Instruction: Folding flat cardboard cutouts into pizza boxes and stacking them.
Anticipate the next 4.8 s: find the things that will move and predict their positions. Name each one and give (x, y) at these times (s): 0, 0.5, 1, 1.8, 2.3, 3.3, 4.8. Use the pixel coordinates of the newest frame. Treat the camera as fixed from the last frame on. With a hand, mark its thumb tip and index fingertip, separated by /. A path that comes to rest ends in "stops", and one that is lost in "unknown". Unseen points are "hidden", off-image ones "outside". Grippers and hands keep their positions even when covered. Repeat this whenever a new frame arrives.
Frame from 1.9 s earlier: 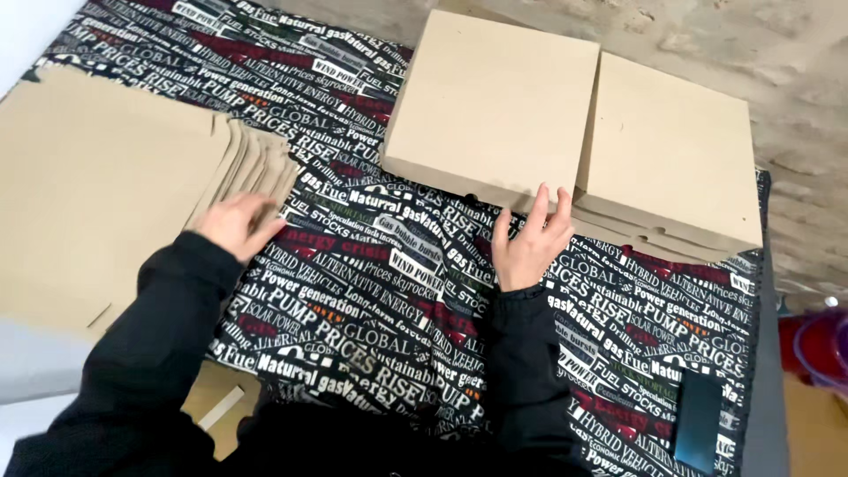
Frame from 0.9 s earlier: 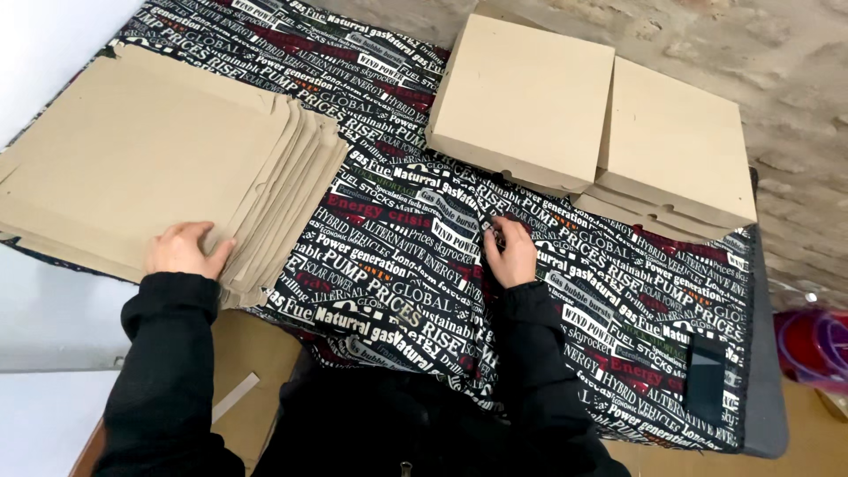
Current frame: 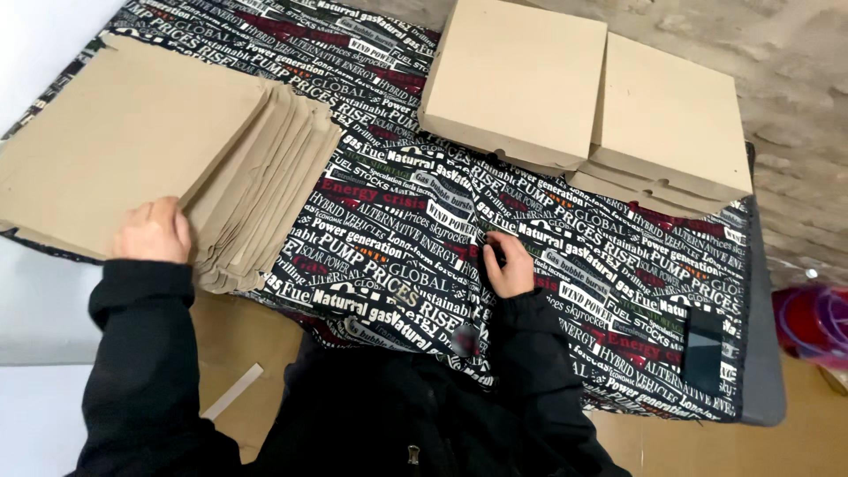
brown cardboard pizza box base: (130, 146) (361, 251) (466, 266) (454, 258) (501, 291) (505, 252) (494, 244)
left hand: (172, 210)/(174, 206) (316, 360)/(323, 351) (371, 344)/(375, 325) (334, 288)/(341, 283) (365, 300)/(381, 283) (426, 331)/(425, 327) (399, 305)/(397, 304)
right hand: (488, 246)/(489, 234) (502, 321)/(540, 287) (499, 349)/(501, 341) (540, 358)/(529, 340) (535, 407)/(534, 403) (454, 338)/(454, 334) (494, 340)/(487, 332)

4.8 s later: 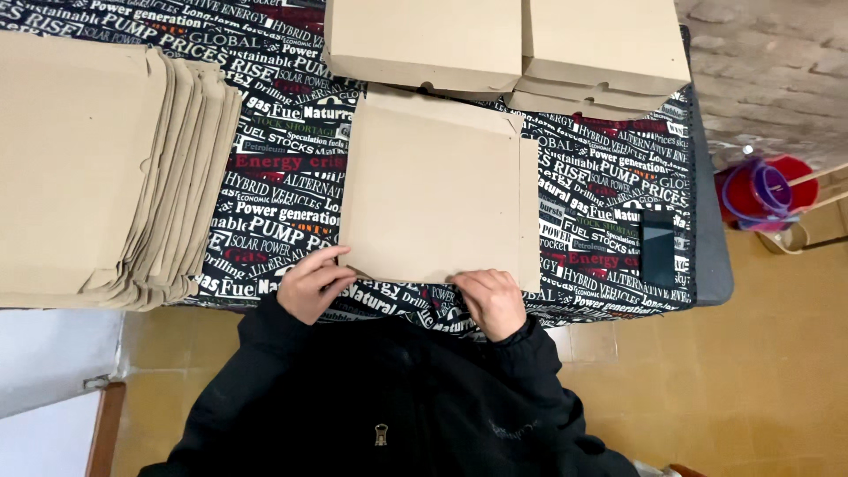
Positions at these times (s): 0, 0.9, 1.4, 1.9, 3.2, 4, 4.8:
brown cardboard pizza box base: (437, 189) (438, 208) (429, 206) (427, 183) (444, 182) stops
brown cardboard pizza box lid: (64, 166) (64, 166) (64, 166) (64, 166) outside (149, 230) (132, 224)
left hand: (353, 275)/(351, 274) (354, 294)/(349, 295) (346, 293)/(339, 294) (365, 264)/(357, 259) (67, 262)/(67, 266) (114, 386)/(125, 382) (69, 341)/(40, 324)
right hand: (460, 287)/(451, 281) (535, 277)/(541, 253) (524, 274)/(532, 250) (507, 249)/(524, 220) (343, 290)/(336, 276) (347, 186)/(344, 162) (334, 186)/(313, 175)

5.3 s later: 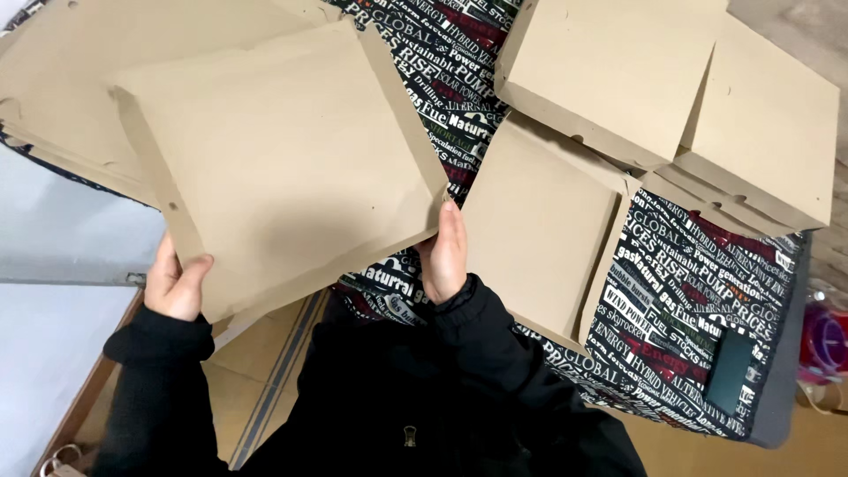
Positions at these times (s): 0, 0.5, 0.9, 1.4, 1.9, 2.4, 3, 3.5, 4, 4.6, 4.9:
brown cardboard pizza box base: (543, 228) (543, 228) (543, 228) (543, 228) (543, 228) (543, 228) (543, 228) (540, 226) (543, 241) (564, 237) (559, 243)
brown cardboard pizza box lid: (285, 170) (338, 147) (390, 218) (398, 245) (400, 248) (408, 252) (429, 251) (805, 324) (818, 365) (773, 320) (772, 310)
left hand: (202, 258)/(190, 212) (245, 260)/(203, 202) (231, 150)/(249, 132) (193, 120)/(244, 97) (220, 116)/(266, 100) (230, 135)/(267, 126) (233, 139)/(273, 83) (436, 287)/(445, 228) (422, 290)/(425, 291) (449, 293)/(440, 290) (438, 303)/(433, 303)
right hand: (449, 204)/(430, 188) (514, 253)/(510, 219) (557, 280)/(554, 251) (554, 305)/(538, 277) (557, 308)/(535, 278) (556, 302)/(543, 274) (582, 328)/(575, 296) outside outside outside outside

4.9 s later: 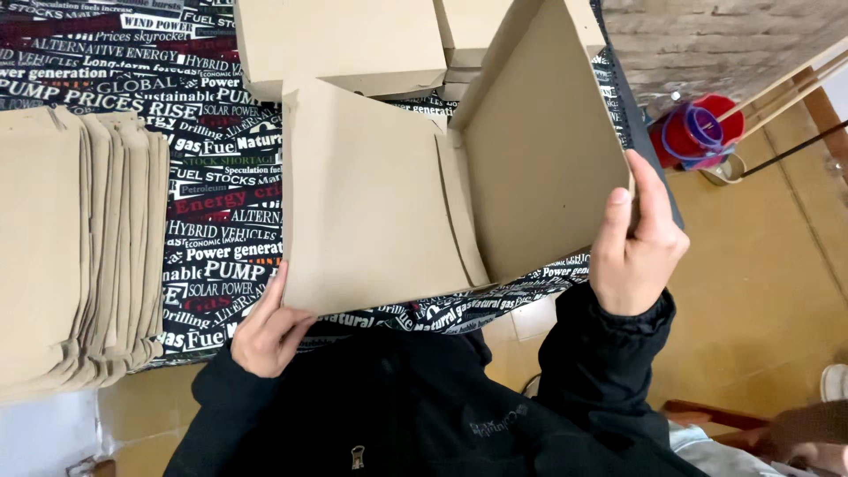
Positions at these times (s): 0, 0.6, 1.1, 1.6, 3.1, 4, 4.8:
brown cardboard pizza box base: (375, 199) (378, 200) (378, 196) (377, 191) (411, 194) hidden hidden
brown cardboard pizza box lid: (543, 152) (537, 150) (541, 147) (549, 142) (499, 125) (453, 197) (438, 197)
left hand: (315, 315)/(311, 319) (315, 305)/(312, 307) (321, 287)/(316, 298) (324, 285)/(317, 296) (373, 299)/(364, 294) (382, 289)/(358, 240) (350, 164)/(328, 135)
right hand: (628, 188)/(632, 152) (629, 203)/(625, 167) (635, 182)/(636, 148) (660, 165)/(651, 130) (512, 204)/(534, 157) (372, 295)/(381, 270) (514, 283)/(553, 236)

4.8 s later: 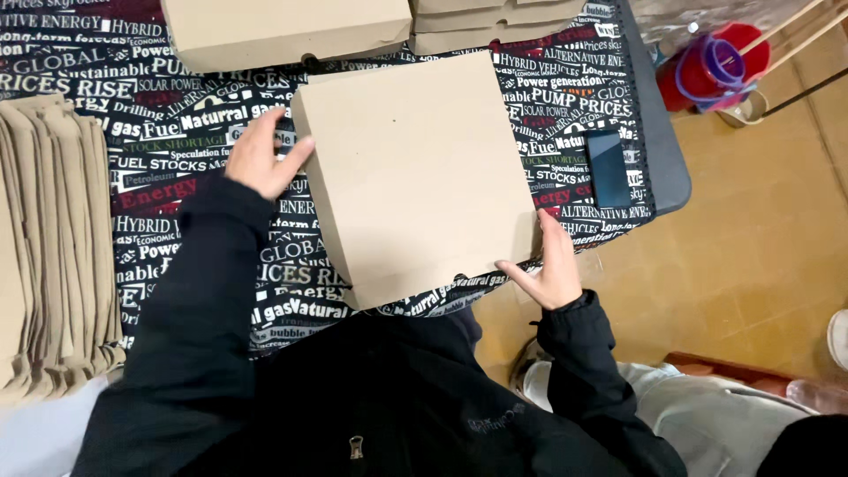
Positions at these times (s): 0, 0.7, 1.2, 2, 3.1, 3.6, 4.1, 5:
brown cardboard pizza box lid: (413, 172) (422, 157) (404, 174) (369, 202) (356, 205) (360, 199) (367, 180) (356, 184)
left hand: (311, 141)/(284, 109) (311, 84)/(303, 68) (310, 90)/(303, 88) (258, 140)/(232, 164) (230, 112)/(230, 119) (226, 112)/(209, 101) (308, 312)/(296, 266) (273, 303)/(283, 288)
right hand: (501, 262)/(542, 210) (501, 249)/(538, 194) (489, 263)/(522, 200) (455, 134)/(450, 137) (449, 143)/(447, 139) (437, 141)/(446, 115) (459, 136)/(467, 105) (467, 279)/(466, 239)

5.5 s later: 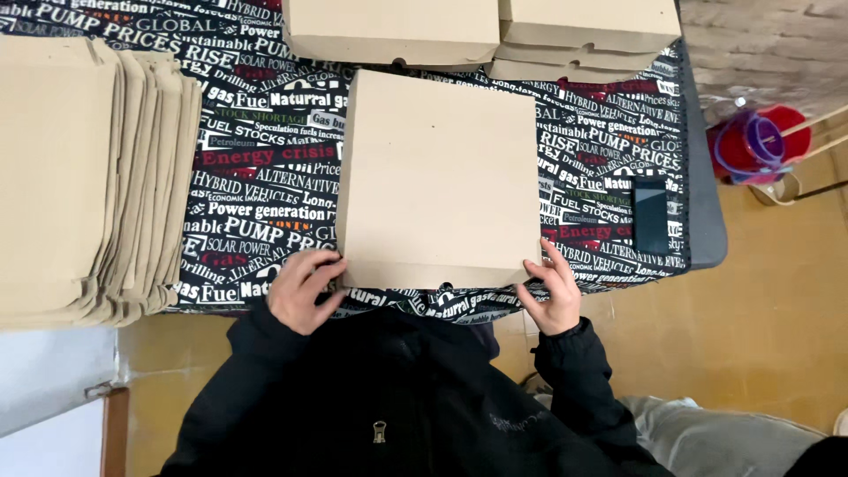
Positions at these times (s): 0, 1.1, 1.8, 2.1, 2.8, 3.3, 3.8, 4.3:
brown cardboard pizza box lid: (441, 179) (438, 178) (457, 214) (541, 106) outside outside stops
left hand: (348, 285)/(346, 264) (360, 265)/(356, 238) (359, 296)/(376, 276) (419, 202)/(442, 176) (543, 20)/outside (547, 72)/(577, 11) (139, 228)/(118, 207) (88, 295)/(86, 276)
right hand: (519, 283)/(527, 264) (510, 279)/(536, 246) (549, 296)/(554, 273) (643, 224)/(649, 199) (679, 69)/(687, 70) (548, 143)/(564, 123) (394, 253)/(390, 232) (397, 244)/(390, 230)

